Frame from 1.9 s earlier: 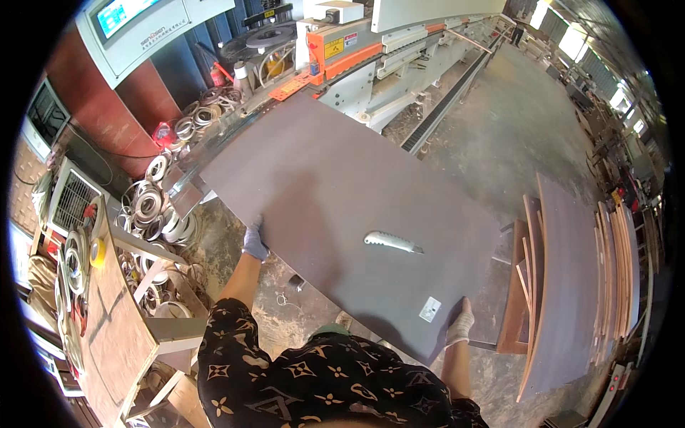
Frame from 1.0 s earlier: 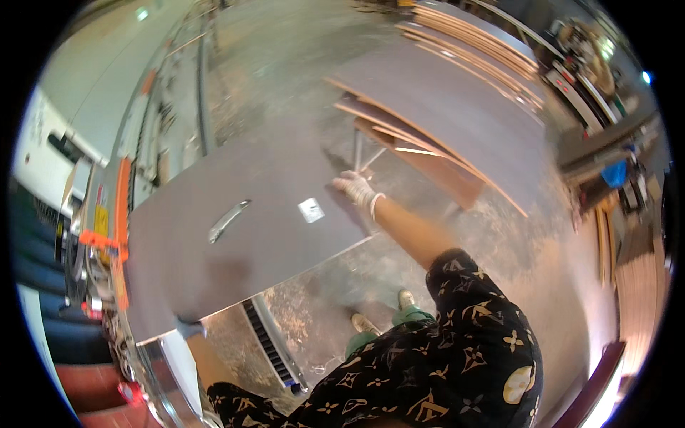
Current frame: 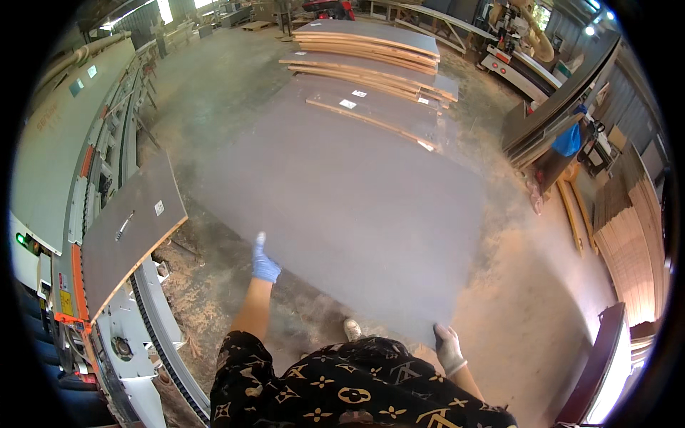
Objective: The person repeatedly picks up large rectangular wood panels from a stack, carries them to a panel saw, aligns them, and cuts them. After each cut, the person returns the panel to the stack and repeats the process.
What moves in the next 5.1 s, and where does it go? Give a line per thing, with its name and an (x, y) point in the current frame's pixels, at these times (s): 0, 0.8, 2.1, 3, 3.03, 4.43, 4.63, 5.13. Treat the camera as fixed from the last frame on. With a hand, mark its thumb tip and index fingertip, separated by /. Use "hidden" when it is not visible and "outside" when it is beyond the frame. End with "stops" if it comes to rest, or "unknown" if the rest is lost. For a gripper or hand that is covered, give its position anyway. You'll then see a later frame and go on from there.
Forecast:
large grey wood panel: (342, 219) (312, 257) (188, 372) (111, 210) stops
narrow grey wood strip: (369, 116) (369, 116) (369, 116) (369, 116) (369, 116) (155, 245) (121, 312) (106, 327)
left hand: (261, 234)/(276, 230) (213, 330)/(222, 320) outside (154, 397)/(157, 393) (156, 395)/(157, 392) (176, 286)/(167, 286) (133, 311)/(134, 320) (113, 329)/(116, 332)
right hand: (439, 323)/(436, 318) (483, 203)/(482, 203) (241, 306)/(245, 305) (280, 252)/(287, 239) (299, 239)/(306, 226) (219, 241)/(203, 219) (155, 303)/(141, 288) (127, 323)/(115, 312)

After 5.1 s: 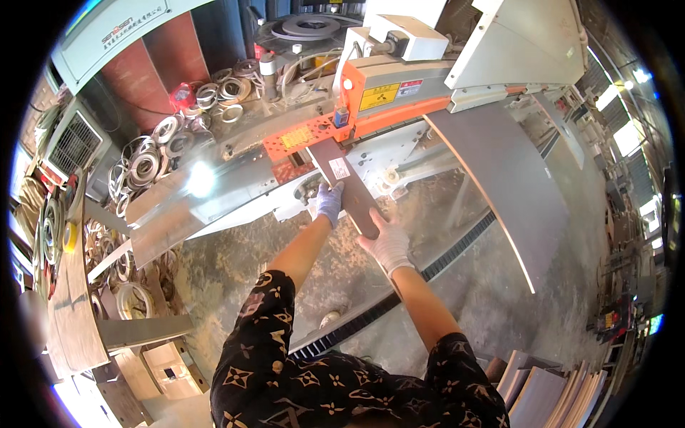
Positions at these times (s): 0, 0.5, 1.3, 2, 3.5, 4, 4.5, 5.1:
narrow grey wood strip: (351, 198) (354, 199) (423, 188) (518, 209) (518, 209) (518, 209) (518, 209) hidden
grey wood panel with sawdust patch: (538, 398) (538, 398) (538, 398) (504, 426) (308, 327) (305, 287) (361, 275) (542, 142)
left hand: (341, 183)/(337, 182) (332, 173)/(321, 175) (364, 159)/(364, 158) (478, 374)/(482, 369) (206, 321)/(212, 309) (219, 283)/(228, 276) (266, 233)/(279, 235) (344, 366)/(349, 352)
right hand: (361, 240)/(373, 211) (361, 239)/(372, 206) (416, 247)/(436, 226) outside (389, 416)/(386, 405) (350, 384)/(351, 378) (404, 377)/(400, 365) outside

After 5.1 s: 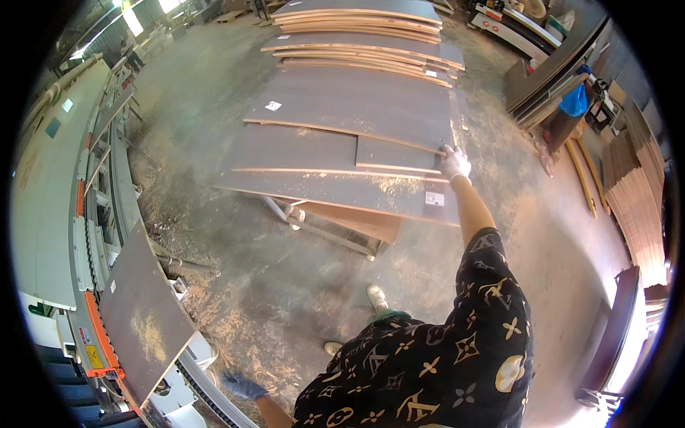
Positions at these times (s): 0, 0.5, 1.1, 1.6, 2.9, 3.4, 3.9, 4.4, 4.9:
grey wood panel: (353, 107) (371, 135) (389, 174) (243, 323) (162, 333) (111, 223) stops
L-shaped grey wood panel: (396, 155) (396, 155) (396, 155) (396, 155) (396, 155) (376, 117) (381, 116) (384, 119) (359, 172)
left hand: (232, 373)/(220, 370) (301, 272)/(295, 265) (377, 226)/(379, 224) (266, 366)/(263, 358) (160, 376)/(163, 369) (213, 347)/(203, 345) (312, 246)/(303, 236) (357, 157)/(335, 147) (364, 238)/(360, 237)
right hand: (442, 158)/(447, 146) (438, 198)/(442, 195) (488, 242)/(480, 243) (365, 235)/(359, 239) (193, 304)/(199, 304) (439, 183)/(448, 173) (443, 211)/(440, 203) (417, 179)/(431, 170) (460, 223)/(455, 227)

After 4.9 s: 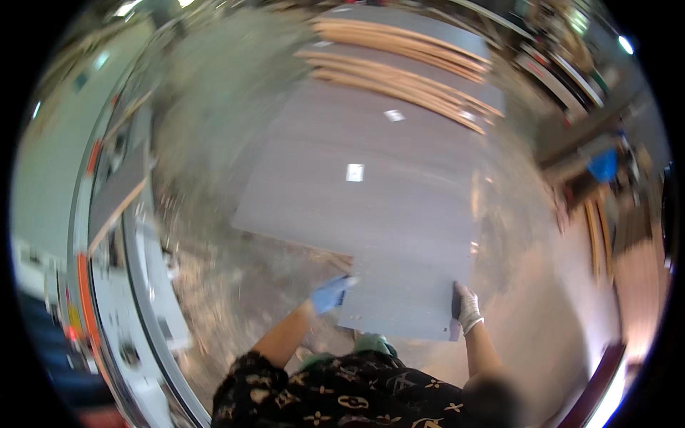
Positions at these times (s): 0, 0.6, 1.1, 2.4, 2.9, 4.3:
L-shaped grey wood panel: (364, 214) (193, 335) (167, 371) (94, 204) stops
large grey wood panel: (313, 175) (313, 175) (313, 175) (313, 175) (370, 156) (247, 296)
left hand: (354, 282)/(351, 278) (222, 376)/(221, 371) (167, 405)/(167, 409) (153, 356)/(139, 349) (224, 323)/(210, 308) (216, 371)/(217, 357)
right hand: (455, 285)/(449, 287) (288, 310)/(288, 309) (220, 375)/(231, 369) (332, 286)/(339, 277) (458, 235)/(471, 237) (438, 285)/(424, 280)

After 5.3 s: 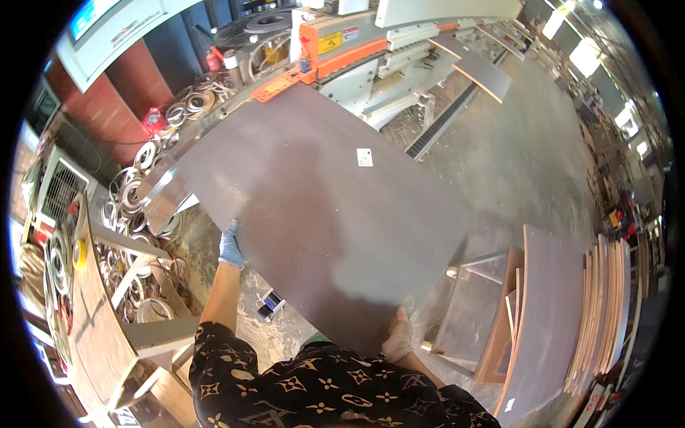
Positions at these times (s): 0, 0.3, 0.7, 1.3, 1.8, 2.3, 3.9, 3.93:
large grey wood panel: (321, 209) (370, 200) (511, 61) stops
large grey wood panel: (551, 316) (551, 316) (551, 316) (552, 346) (530, 372) (500, 351) (396, 253) (399, 249)
left hand: (237, 221)/(244, 216) (251, 197)/(265, 195) (273, 172)/(270, 170) (474, 294)/(474, 280) (464, 311)/(465, 317) (388, 347)/(387, 328) (223, 227)/(237, 226) (226, 220)/(241, 220)
right hand: (399, 308)/(393, 306) (413, 283)/(406, 283) (479, 332)/(479, 332) (475, 413)/(472, 408) outside (512, 411)/(508, 405) (445, 295)/(440, 298) (448, 290)/(443, 293)

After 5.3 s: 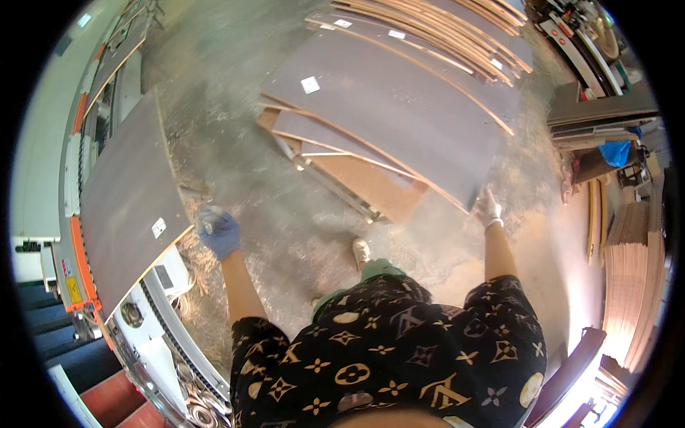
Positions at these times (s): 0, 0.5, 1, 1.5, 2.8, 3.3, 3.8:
grey wood panel: (385, 118) (403, 121) (396, 168) (207, 263) (130, 294) (118, 245) (118, 245)
left hand: (198, 226)/(201, 216) (320, 157)/(324, 158) (328, 201)/(335, 199) (189, 314)/(192, 306) (135, 329)/(138, 319) (174, 290)/(162, 289) (237, 236)/(230, 230)
right hand: (482, 187)/(484, 192) (421, 211)/(427, 211) (475, 255)/(465, 253) (370, 196)/(358, 196) (170, 278)/(176, 276) (438, 177)/(452, 180) (385, 179)/(386, 177)

